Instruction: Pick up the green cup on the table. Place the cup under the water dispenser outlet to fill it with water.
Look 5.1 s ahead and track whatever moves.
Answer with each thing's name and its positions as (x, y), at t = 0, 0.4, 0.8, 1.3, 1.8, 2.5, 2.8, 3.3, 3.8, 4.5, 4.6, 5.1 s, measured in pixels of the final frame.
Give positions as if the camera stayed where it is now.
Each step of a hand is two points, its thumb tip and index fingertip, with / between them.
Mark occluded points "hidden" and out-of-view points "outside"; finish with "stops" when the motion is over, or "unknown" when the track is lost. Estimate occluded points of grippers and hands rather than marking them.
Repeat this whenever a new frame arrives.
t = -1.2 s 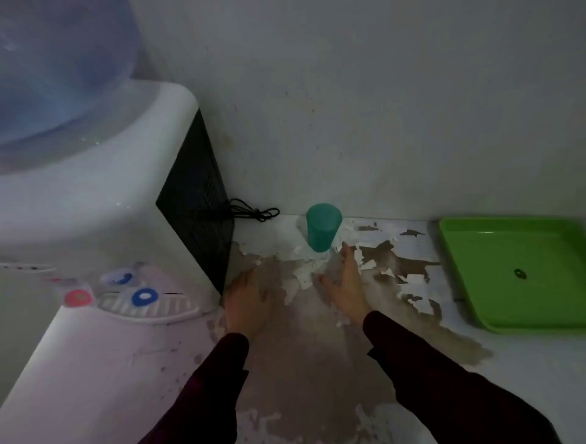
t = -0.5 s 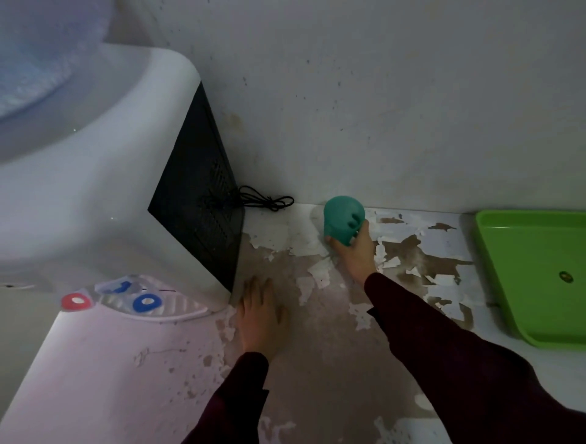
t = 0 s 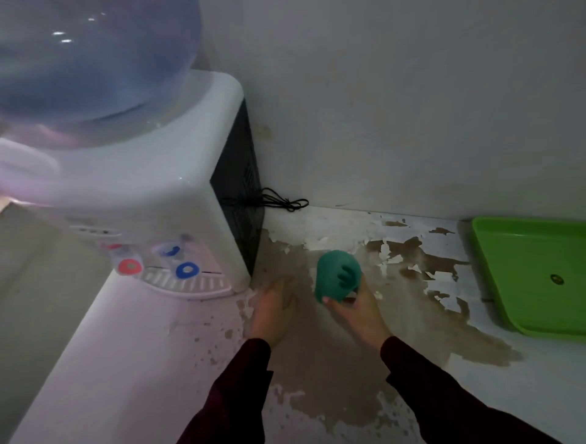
green plastic cup: (337, 276) (255, 316) (200, 302) (190, 290) (181, 282) stops
blue dispenser tap lever: (187, 270) (187, 270) (187, 270) (187, 270) (187, 270) (187, 270) (186, 270) (185, 276) (166, 272) stops
left hand: (292, 294)/(292, 280) (176, 300)/(177, 293) (162, 271)/(168, 265) (164, 265)/(169, 264) (187, 288)/(172, 252) (169, 269)/(170, 258) (174, 268)/(171, 282) (170, 272)/(170, 285) (146, 267)/(157, 278) (154, 268)/(162, 280) stops
right hand: (322, 298)/(341, 266) (252, 341)/(261, 306) (194, 322)/(215, 300) (175, 303)/(200, 281) (180, 292)/(201, 264) (194, 250)/(226, 216) (200, 249)/(229, 214) (208, 251)/(234, 214) stops

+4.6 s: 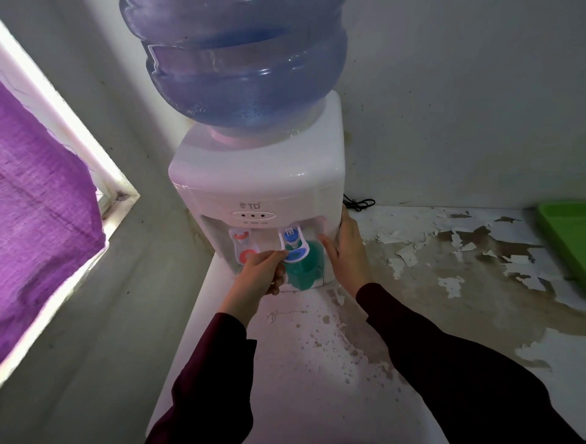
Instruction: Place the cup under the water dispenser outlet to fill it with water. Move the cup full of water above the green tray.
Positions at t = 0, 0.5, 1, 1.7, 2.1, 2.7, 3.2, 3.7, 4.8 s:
green plastic cup: (304, 265) (304, 265) (304, 265) (304, 265) (304, 265) (304, 265) (304, 265) (303, 264) (327, 289)
left hand: (287, 250)/(293, 259) (286, 249)/(294, 260) (285, 249)/(293, 258) (285, 248)/(292, 260) (285, 249)/(293, 260) (287, 250)/(292, 258) (290, 260)/(292, 265) (306, 267)/(279, 248) (342, 299)/(318, 280)
right hand: (320, 232)/(339, 207) (322, 232)/(341, 206) (323, 234)/(344, 205) (323, 235)/(344, 205) (323, 235)/(344, 205) (324, 236)/(344, 205) (324, 236)/(344, 204) (325, 236)/(343, 205) (333, 318)/(350, 277)

